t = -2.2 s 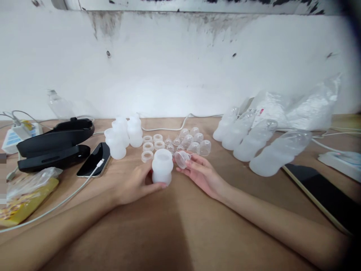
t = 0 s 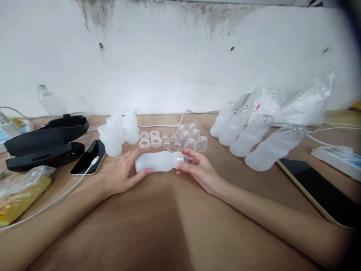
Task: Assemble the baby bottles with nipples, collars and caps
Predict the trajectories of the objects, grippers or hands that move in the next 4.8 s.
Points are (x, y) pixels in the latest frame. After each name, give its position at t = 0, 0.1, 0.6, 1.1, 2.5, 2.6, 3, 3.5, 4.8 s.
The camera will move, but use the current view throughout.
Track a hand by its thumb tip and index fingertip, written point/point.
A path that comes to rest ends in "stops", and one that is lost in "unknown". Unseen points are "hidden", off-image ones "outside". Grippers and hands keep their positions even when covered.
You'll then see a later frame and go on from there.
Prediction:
frosted baby bottle body: (156, 162) (157, 162) (159, 158) (158, 159) (156, 167) (156, 164) (144, 152) (138, 153) (147, 168)
clear collar with fitted nipple: (179, 160) (180, 159) (182, 157) (181, 159) (181, 167) (174, 159) (169, 147) (158, 144) (170, 165)
clear dome bottle cap: (202, 143) (202, 143) (202, 143) (202, 143) (202, 143) (202, 143) (206, 140) (213, 135) (182, 163)
left hand: (149, 169)/(150, 153) (151, 173)/(153, 154) (149, 167)/(150, 147) (150, 168)/(152, 149) (143, 172)/(160, 171) (144, 173)/(161, 178) (142, 163)/(138, 147) (137, 160)/(132, 152) (145, 173)/(143, 161)
right hand: (177, 164)/(177, 153) (178, 164)/(177, 152) (179, 160)/(179, 151) (178, 163)/(178, 152) (178, 164)/(177, 166) (177, 166)/(183, 175) (199, 144)/(197, 138) (212, 136)/(213, 128) (185, 173)/(181, 155)

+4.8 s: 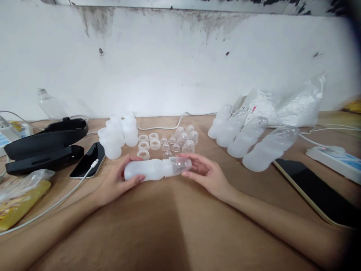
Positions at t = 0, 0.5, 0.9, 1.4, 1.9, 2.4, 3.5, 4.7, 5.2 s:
frosted baby bottle body: (146, 170) (148, 176) (150, 180) (196, 133) (213, 133) (213, 131) stops
clear collar with fitted nipple: (169, 167) (172, 170) (174, 175) (229, 117) hidden hidden (222, 115) stops
clear dome bottle cap: (180, 165) (182, 169) (183, 172) (248, 111) (226, 114) (226, 111) stops
clear screw collar ring: (143, 155) (143, 155) (143, 155) (143, 155) (143, 155) (143, 155) (143, 155) (144, 168) (153, 162)
left hand: (144, 175)/(143, 164) (147, 179)/(142, 170) (149, 185)/(143, 175) (147, 180)/(143, 157) (148, 181)/(151, 169) (149, 182)/(153, 171) (151, 211)/(162, 175) (145, 174)/(147, 161) (154, 170)/(148, 159)
right hand: (184, 174)/(180, 157) (183, 178)/(177, 158) (182, 182)/(176, 163) (235, 120)/(228, 106) (217, 117)/(220, 112) (216, 111)/(224, 104) unknown

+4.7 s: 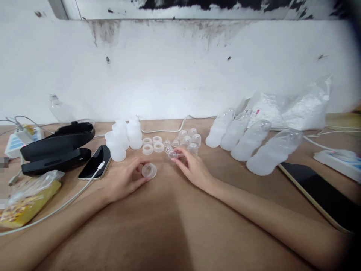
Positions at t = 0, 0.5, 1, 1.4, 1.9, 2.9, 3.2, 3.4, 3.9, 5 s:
clear screw collar ring: (149, 171) (158, 166) (161, 168) (160, 171) (166, 172) (164, 179) (165, 177) (164, 175) (166, 177) (167, 178)
clear silicone nipple: (174, 156) (176, 160) (168, 162) (161, 170) (166, 171) (164, 171) (165, 170) (164, 172) (166, 174) (167, 175)
left hand: (150, 176)/(152, 164) (158, 173)/(152, 162) (162, 177)/(157, 165) (163, 179)/(159, 168) (163, 174)/(165, 169) (158, 181)/(158, 179) (160, 179)/(159, 178) (162, 175)/(163, 174) (165, 177)/(163, 177) (162, 179)/(166, 173)
right hand: (175, 160)/(173, 153) (178, 166)/(177, 155) (178, 169)/(165, 159) (171, 181)/(158, 168) (168, 170)/(168, 168) (171, 180)/(168, 179) (171, 179)/(169, 176) (168, 175)/(165, 172) (170, 174)/(169, 174) (171, 179)/(169, 177)

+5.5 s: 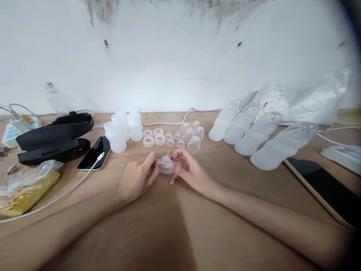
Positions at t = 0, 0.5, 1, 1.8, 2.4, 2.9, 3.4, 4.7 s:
clear screw collar ring: (166, 166) (181, 165) (184, 159) (183, 157) (183, 161) (181, 167) stops
clear silicone nipple: (168, 159) (188, 164) (188, 159) (185, 157) (190, 161) (191, 166) stops
frosted baby bottle body: (116, 138) (115, 134) (148, 155) (155, 156) (157, 166) (158, 167) (159, 163) (160, 164)
left hand: (157, 165)/(160, 160) (130, 139)/(111, 116) (149, 161)/(148, 138) (154, 169)/(154, 151) (154, 176)/(160, 157) (151, 173)/(165, 162) (149, 167)/(151, 146) (149, 173)/(155, 157)
right hand: (168, 167)/(173, 160) (181, 174)/(177, 154) (186, 164)/(181, 152) (185, 164)/(183, 150) (183, 172)/(181, 154) (180, 175)/(175, 157) stops

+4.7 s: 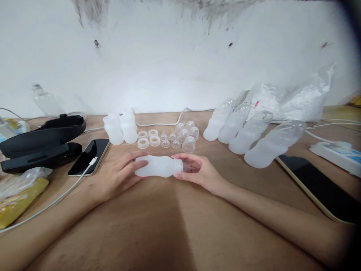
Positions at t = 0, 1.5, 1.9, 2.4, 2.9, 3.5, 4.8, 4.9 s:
clear screw collar ring: (178, 167) (166, 149) (164, 145) (166, 154) (169, 159) (172, 159) hidden hidden
clear silicone nipple: (187, 167) (175, 145) (173, 140) (175, 151) (177, 157) (180, 156) hidden hidden
frosted baby bottle body: (155, 166) (146, 158) (144, 155) (145, 161) (147, 165) (150, 167) (218, 142) (221, 141)
clear dome bottle cap: (189, 144) (191, 146) (189, 139) (186, 147) (181, 156) (182, 156) (234, 118) (239, 119)
left hand: (143, 176)/(148, 160) (141, 171)/(137, 157) (138, 167)/(141, 148) (140, 169)/(144, 152) (142, 174)/(145, 158) (146, 176)/(149, 160) (156, 182)/(159, 158) (156, 183)/(160, 160)
right hand: (175, 176)/(171, 158) (191, 150)/(189, 141) (196, 142)/(189, 138) (192, 149)/(188, 142) (185, 162)/(181, 149) (184, 161)/(177, 147) (221, 126)/(228, 117) (225, 124)/(233, 117)

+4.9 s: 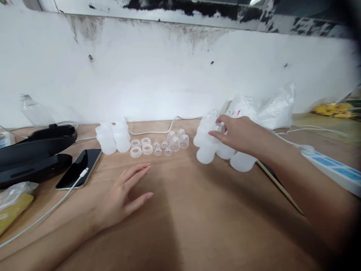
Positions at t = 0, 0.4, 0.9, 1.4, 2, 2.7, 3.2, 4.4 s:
clear dome bottle cap: (221, 128) (222, 125) (221, 123) (220, 120) stops
clear screw collar ring: (147, 149) (147, 149) (147, 149) (147, 149) (147, 149) (147, 149) (147, 149) (149, 175)
clear silicone nipple: (168, 151) (168, 151) (168, 151) (168, 151) (168, 151) (168, 151) (168, 151) (162, 177)
left hand: (148, 192)/(152, 169) (146, 189)/(152, 170) (146, 189)/(152, 170) (148, 203)/(155, 171) (146, 212)/(156, 177) unknown
right hand: (210, 132)/(217, 126) (214, 127)/(219, 123) (215, 127)/(219, 120) (173, 173)/(165, 152) unknown

